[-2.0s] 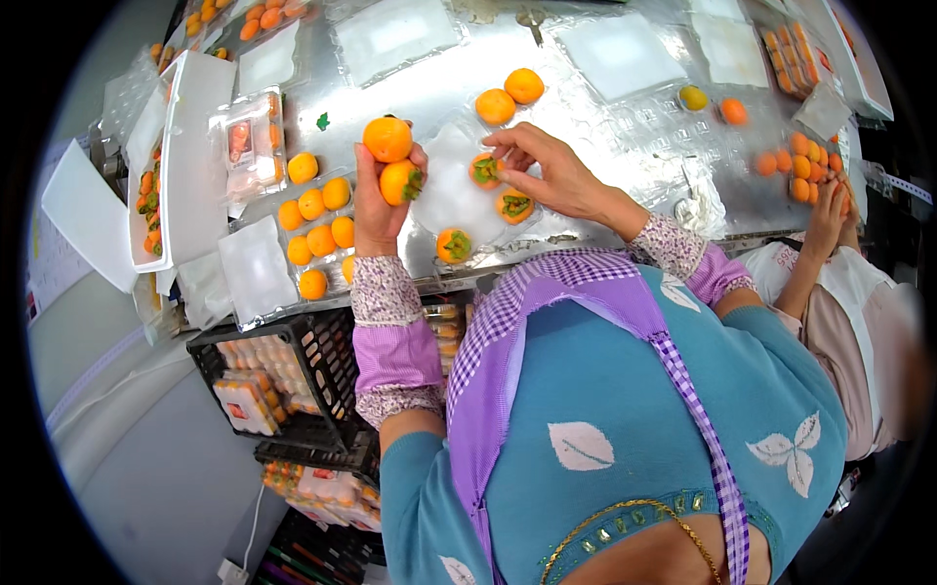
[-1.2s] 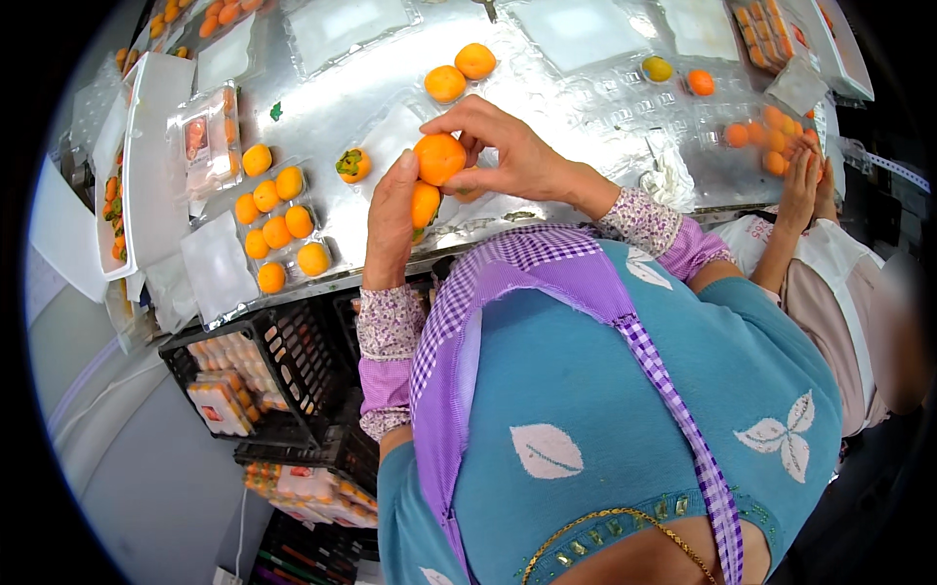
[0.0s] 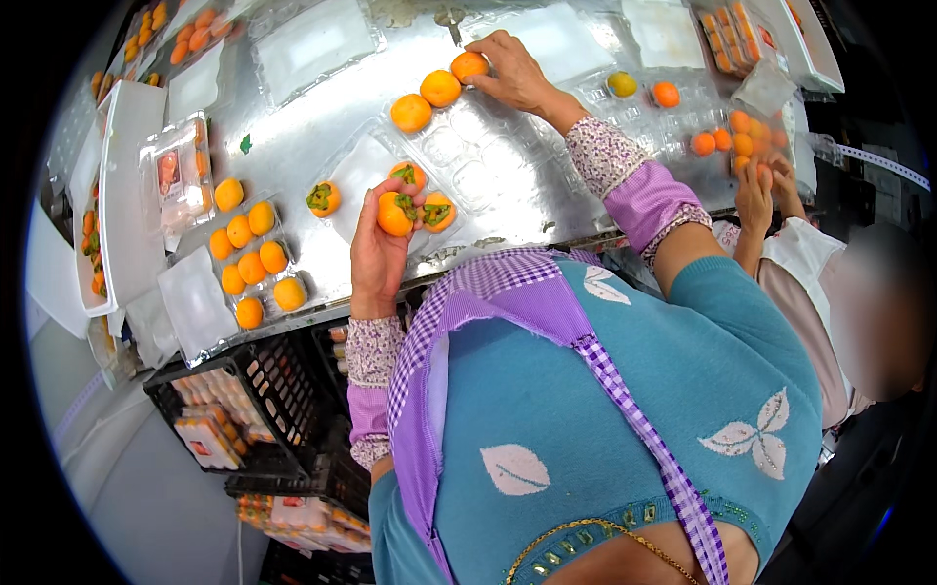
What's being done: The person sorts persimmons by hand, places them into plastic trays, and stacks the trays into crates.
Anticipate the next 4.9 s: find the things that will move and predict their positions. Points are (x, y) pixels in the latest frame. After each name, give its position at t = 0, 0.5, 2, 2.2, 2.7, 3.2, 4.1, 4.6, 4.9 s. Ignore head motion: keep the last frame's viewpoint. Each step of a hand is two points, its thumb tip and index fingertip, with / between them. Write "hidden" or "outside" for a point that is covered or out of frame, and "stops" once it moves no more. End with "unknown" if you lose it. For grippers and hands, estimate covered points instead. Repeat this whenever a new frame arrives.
orange persimmon: (397, 214) (405, 198) (439, 146) stops
yellow-orange persimmon: (324, 197) (324, 197) (324, 196) (320, 195) (332, 207) (342, 209) (267, 282) (265, 302) (267, 302)
left hand: (366, 194)/(400, 179) (379, 189)/(403, 166) (343, 203)/(320, 186) (333, 193)/(309, 181) (307, 214)/(324, 193) (319, 212)/(335, 195) (263, 280)/(255, 272) (261, 298)/(256, 307) (262, 299)/(249, 310)
right hand: (472, 78)/(469, 48) (475, 101)/(468, 73) (454, 157)/(438, 126) (453, 157)/(437, 127) (448, 159)/(433, 126) (449, 157)/(430, 124) (460, 151)/(444, 118) (460, 149)/(445, 121) (422, 183)/(403, 157)

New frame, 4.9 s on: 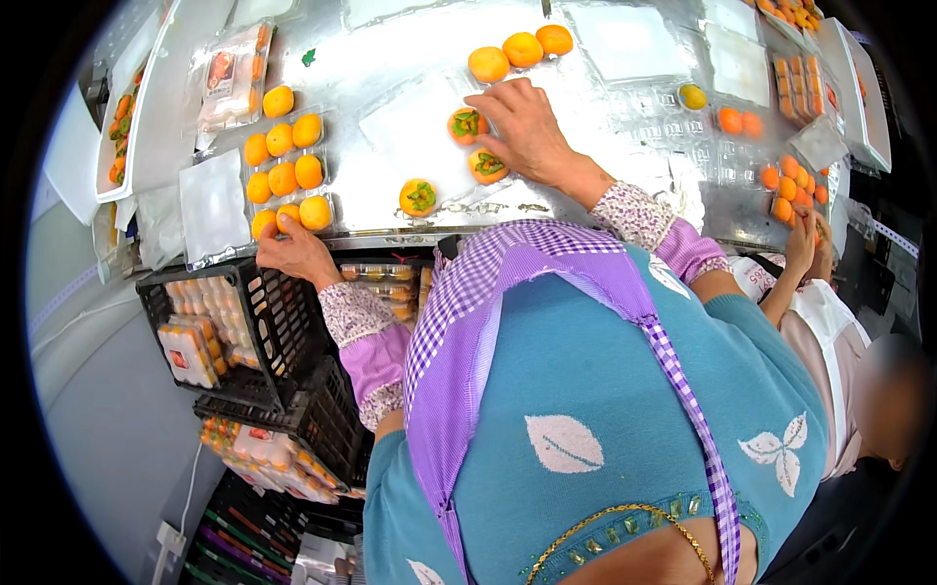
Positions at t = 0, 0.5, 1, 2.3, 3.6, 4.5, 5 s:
reddish-orange persimmon: (467, 126) (455, 128) (462, 146) (496, 143) (546, 89) stops
yellow persimmon with green calyx: (417, 196) (417, 196) (417, 196) (417, 196) (420, 189) (440, 186) (442, 194)
left hand: (283, 215)/(267, 224) (417, 165)/(390, 143) (457, 160)/(439, 125) (469, 158)/(474, 146) (423, 188)/(407, 167) (421, 170)/(441, 163) (468, 181)/(456, 162)
right hand: (482, 133)/(471, 102) (466, 124)/(451, 109) (489, 163)/(462, 123) (517, 133)/(490, 140) (498, 186)/(472, 161) (498, 141)/(468, 143) (487, 149)/(474, 153)

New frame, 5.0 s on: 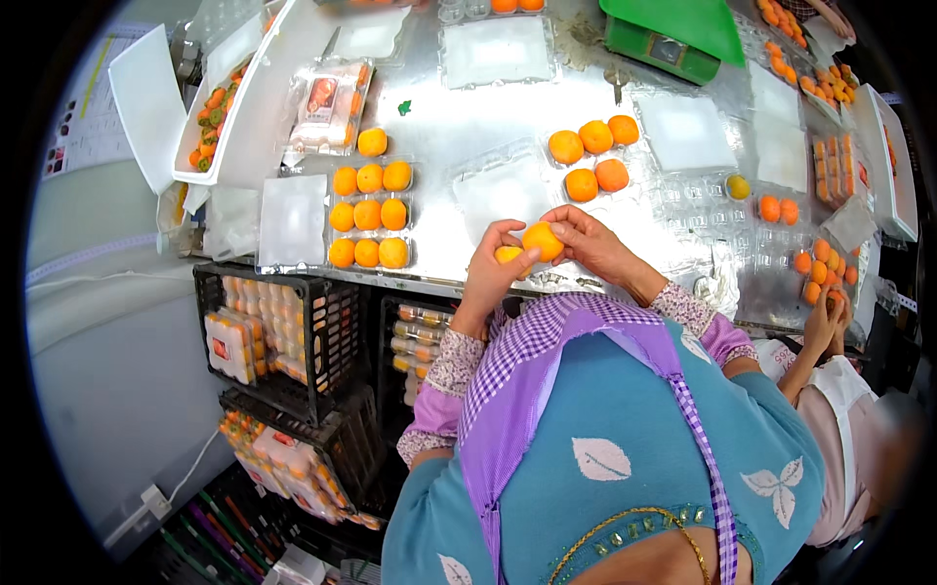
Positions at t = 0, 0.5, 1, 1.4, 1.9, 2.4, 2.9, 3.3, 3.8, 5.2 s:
orange persimmon: (542, 241) (497, 185) (421, 132) (412, 135) (420, 136) stops
yellow persimmon with green calyx: (511, 259) (476, 204) hidden hidden hidden hidden hidden (392, 144) stops
left hand: (535, 250)/(525, 232) (496, 210)/(487, 169) (418, 151)/(417, 119) (406, 153)/(410, 118) (420, 154)/(424, 121) (429, 152)/(429, 121) (432, 146)/(425, 113) (464, 214)/(445, 188) (463, 229)/(441, 207) (451, 214)/(433, 198)
right hand: (555, 224)/(542, 225) (538, 204)/(528, 198) (578, 222)/(568, 219) (584, 227)/(576, 225) (578, 226)/(571, 221) (576, 220)/(570, 215) (576, 219)/(570, 214) (623, 197)/(619, 190) (621, 195)/(629, 174) (624, 159)/(619, 131)

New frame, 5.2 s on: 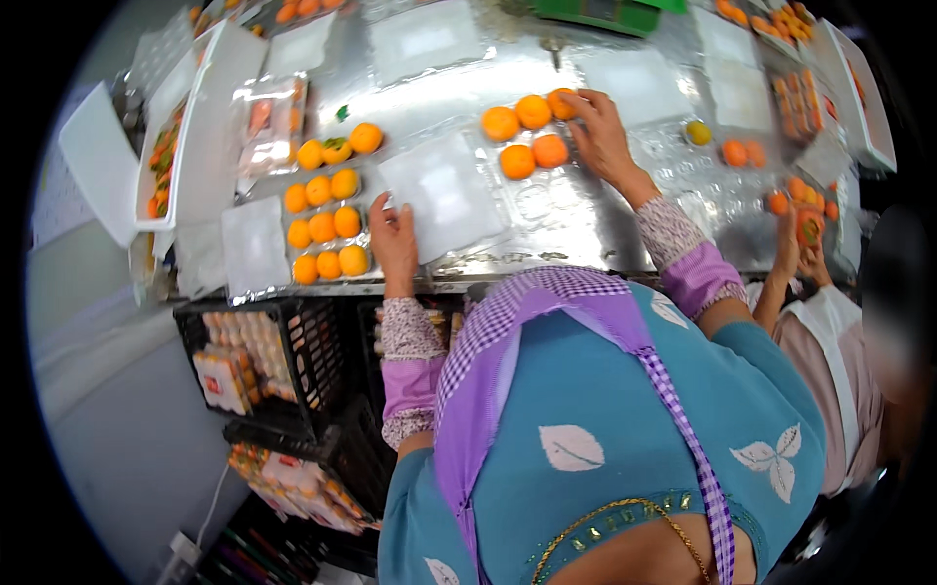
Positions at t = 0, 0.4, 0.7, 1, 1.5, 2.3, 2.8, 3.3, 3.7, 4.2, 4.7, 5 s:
clear plastic clamshell tray of persimmons: (296, 234) (296, 234) (296, 234) (296, 234) (301, 230) (310, 226) (331, 224) (369, 262) (418, 256) (421, 262) (417, 277) (415, 280)
left hand: (407, 209)/(388, 196) (411, 225)/(392, 212) (390, 245)/(376, 233) (349, 265)/(340, 259) (257, 266)/(225, 272) (250, 250)/(257, 248) (311, 227)/(317, 233) (381, 287)/(384, 288) (397, 299)/(405, 297) (373, 223)/(374, 223) (380, 246)/(375, 245) (376, 249)/(372, 249)
right hand: (575, 125)/(565, 97) (575, 152)/(575, 119) (563, 150)/(558, 122) (531, 169)/(519, 145) (493, 206)/(480, 190) (486, 219)/(476, 209) (372, 233)/(384, 221) (393, 209)/(384, 204) (420, 195)/(411, 194) (422, 208)/(429, 201) (416, 221)/(424, 214) (415, 224)/(423, 216)

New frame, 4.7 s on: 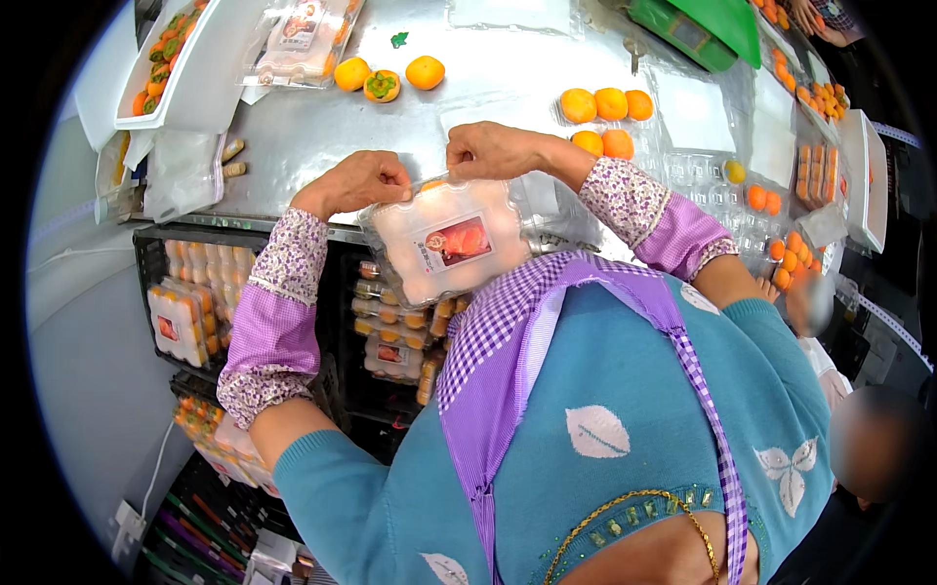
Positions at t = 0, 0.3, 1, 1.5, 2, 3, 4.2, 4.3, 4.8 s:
clear plastic clamshell tray of persimmons: (451, 238) (450, 242) (451, 244) (431, 225) (431, 227) stops
left hand: (407, 195)/(399, 193) (404, 198)/(396, 196) (403, 200)/(396, 200) (385, 189)/(385, 192) (395, 185)/(392, 185) (398, 198)/(401, 195) (366, 239)/(372, 239) (372, 241)/(379, 241) (374, 248)/(380, 250)
right hand: (456, 177)/(462, 172) (455, 180)/(463, 173) (449, 181)/(458, 178) (429, 181)/(434, 175) (433, 174)/(436, 168) (440, 184)/(447, 178) (489, 191)/(501, 191) (490, 191)/(502, 196) (480, 184)/(490, 187)

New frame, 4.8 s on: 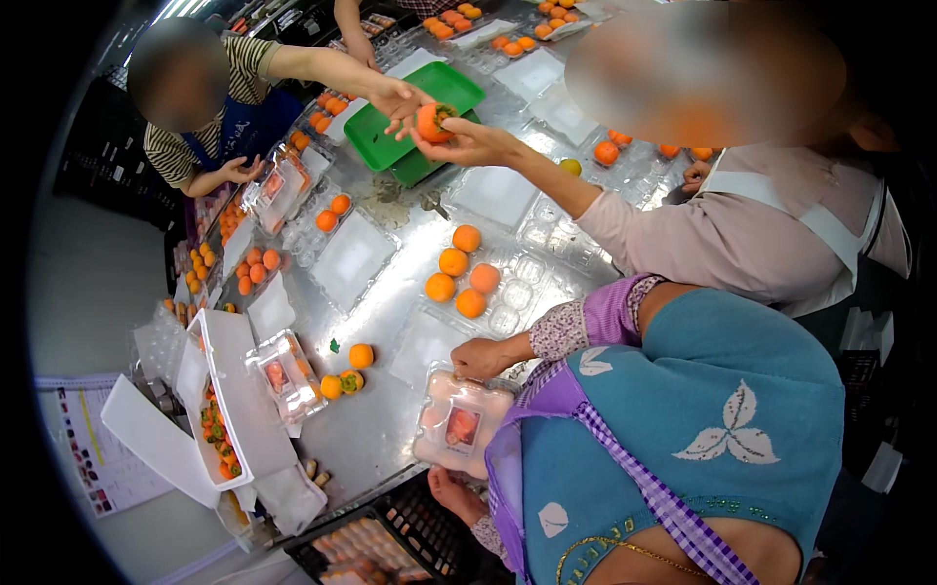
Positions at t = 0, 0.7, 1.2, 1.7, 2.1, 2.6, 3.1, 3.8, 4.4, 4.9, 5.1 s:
clear plastic clamshell tray of persimmons: (461, 424) (467, 413) (471, 427) (436, 485) (392, 564) (399, 570) (401, 563) (397, 564) stops
left hand: (439, 464)/(444, 463) (438, 457)/(439, 454) (456, 464)/(444, 453) (441, 526)/(425, 517) (412, 583)/(407, 575) (406, 580)/(425, 572) (444, 551)/(423, 556) (410, 579)/(421, 575) (424, 574)/(424, 579) (392, 523)/(378, 525) (396, 523)/(391, 528)
right hand: (457, 378)/(467, 371) (460, 359)/(468, 359) (444, 374)/(455, 372) (407, 418)/(414, 424) (436, 393)/(443, 392) (444, 382)/(450, 383) unknown

